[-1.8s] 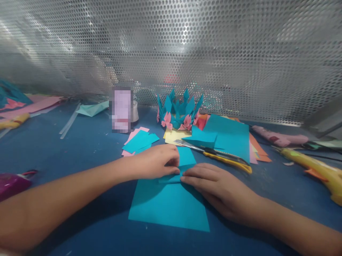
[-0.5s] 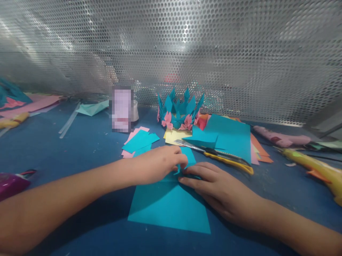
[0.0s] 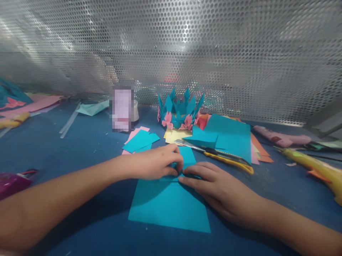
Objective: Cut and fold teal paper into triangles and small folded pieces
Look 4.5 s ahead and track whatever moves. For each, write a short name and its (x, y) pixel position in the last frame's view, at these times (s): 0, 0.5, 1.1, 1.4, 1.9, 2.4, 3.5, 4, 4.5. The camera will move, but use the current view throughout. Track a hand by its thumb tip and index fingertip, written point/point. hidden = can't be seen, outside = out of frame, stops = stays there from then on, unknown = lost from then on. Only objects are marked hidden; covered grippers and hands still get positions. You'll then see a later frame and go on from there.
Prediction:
left hand: (178, 173)/(180, 174) (178, 177)/(179, 177) (179, 178)/(178, 176) (178, 180)/(179, 177) (172, 180)/(178, 180) (172, 176)/(173, 180) (179, 180)/(173, 179) (177, 183)/(172, 180) (164, 182)/(174, 182)

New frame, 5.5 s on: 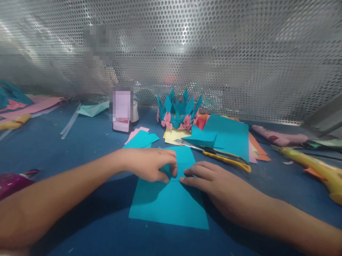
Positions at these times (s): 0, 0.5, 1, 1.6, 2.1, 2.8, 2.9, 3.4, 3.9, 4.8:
teal paper folded into a triangle: (181, 164) (181, 163) (186, 162) (187, 163) (190, 165) (188, 163) (188, 164) (189, 165) (186, 167) (184, 166)
left hand: (169, 182)/(175, 180) (176, 181)/(174, 178) (178, 179)/(178, 177) (180, 179)/(183, 177) (180, 180)/(182, 178) (180, 179)/(184, 175) (180, 179)/(184, 175) (181, 181)/(184, 176) (181, 181)/(190, 177) (179, 181)/(191, 177)
right hand: (207, 187)/(180, 183) (206, 185)/(183, 182) (206, 185)/(184, 181) (204, 184)/(186, 182) (213, 180)/(213, 193) (207, 180)/(190, 177) (206, 180)/(190, 177) (209, 183)/(191, 180) (207, 186)/(190, 182) (206, 181)/(191, 176)

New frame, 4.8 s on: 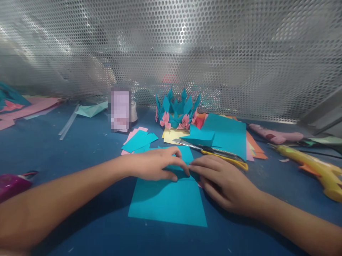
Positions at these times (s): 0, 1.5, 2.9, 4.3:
left hand: (177, 179)/(189, 175) (177, 181)/(188, 171) (173, 177)/(189, 170) (166, 167)/(171, 171)
right hand: (204, 179)/(189, 174) (200, 188)/(180, 183) (214, 176)/(202, 189) (216, 159)/(200, 154)

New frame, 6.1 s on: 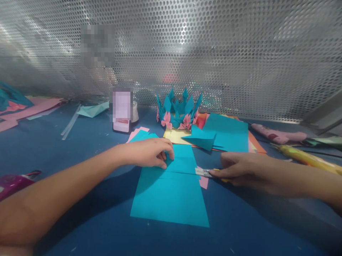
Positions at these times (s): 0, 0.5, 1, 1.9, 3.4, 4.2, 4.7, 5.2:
yellow utility knife: hidden hidden hidden (214, 175) (206, 176) (198, 177) (195, 178) (192, 178)
left hand: (166, 167)/(172, 163) (164, 166)/(172, 162) (163, 165)/(172, 162) (164, 169)/(174, 162) (158, 167)/(172, 162) (156, 165)/(171, 163) stops

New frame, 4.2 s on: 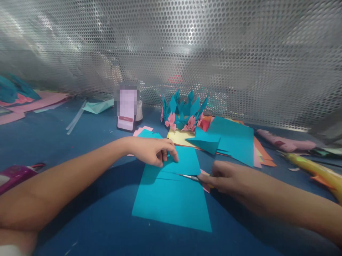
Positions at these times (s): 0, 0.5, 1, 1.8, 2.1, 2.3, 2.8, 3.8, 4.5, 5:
yellow utility knife: (205, 180) (201, 181) (199, 181) (195, 179) (194, 178) (194, 180) (206, 171) (217, 153) stops
teal paper folded into a triangle: (185, 161) (183, 161) (184, 161) (184, 160) (184, 160) (184, 160) (186, 156) (204, 175) (229, 126) (223, 132)
left hand: (161, 165)/(177, 163) (161, 164)/(176, 164) (160, 164)/(176, 164) (158, 163)/(176, 164) (158, 162)/(176, 164) (158, 162)/(176, 164) (169, 171)/(180, 158) (193, 166)/(201, 169) (150, 131)/(153, 127) (165, 138)/(165, 140)
right hand: (219, 184)/(201, 184) (215, 186)/(195, 185) (218, 185)/(188, 178) (217, 186)/(184, 175) (215, 184)/(184, 176) (218, 187)/(183, 177) (220, 176)/(199, 169) (213, 181)/(204, 171) (242, 139)/(232, 132) (210, 177)/(200, 163)

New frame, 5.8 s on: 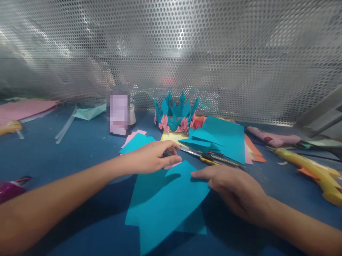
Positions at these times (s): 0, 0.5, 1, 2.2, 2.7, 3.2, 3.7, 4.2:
teal rectangular paper sheet: (170, 201) (173, 197) (172, 187) (188, 184) (191, 182) (189, 186) (193, 185) (192, 184)
left hand: (182, 160)/(181, 153) (185, 162)/(183, 150) (180, 154)/(179, 152) (173, 144)/(182, 145) (187, 158)/(188, 150) (184, 155)/(187, 147) (184, 160)/(179, 153) (180, 169)/(173, 161)
right hand: (214, 187)/(210, 190) (208, 166)/(214, 157) (211, 160)/(215, 150) (210, 171)/(197, 162) (202, 175)/(191, 161) (180, 175)/(192, 184) (186, 167)/(180, 167) (183, 167)/(180, 164)

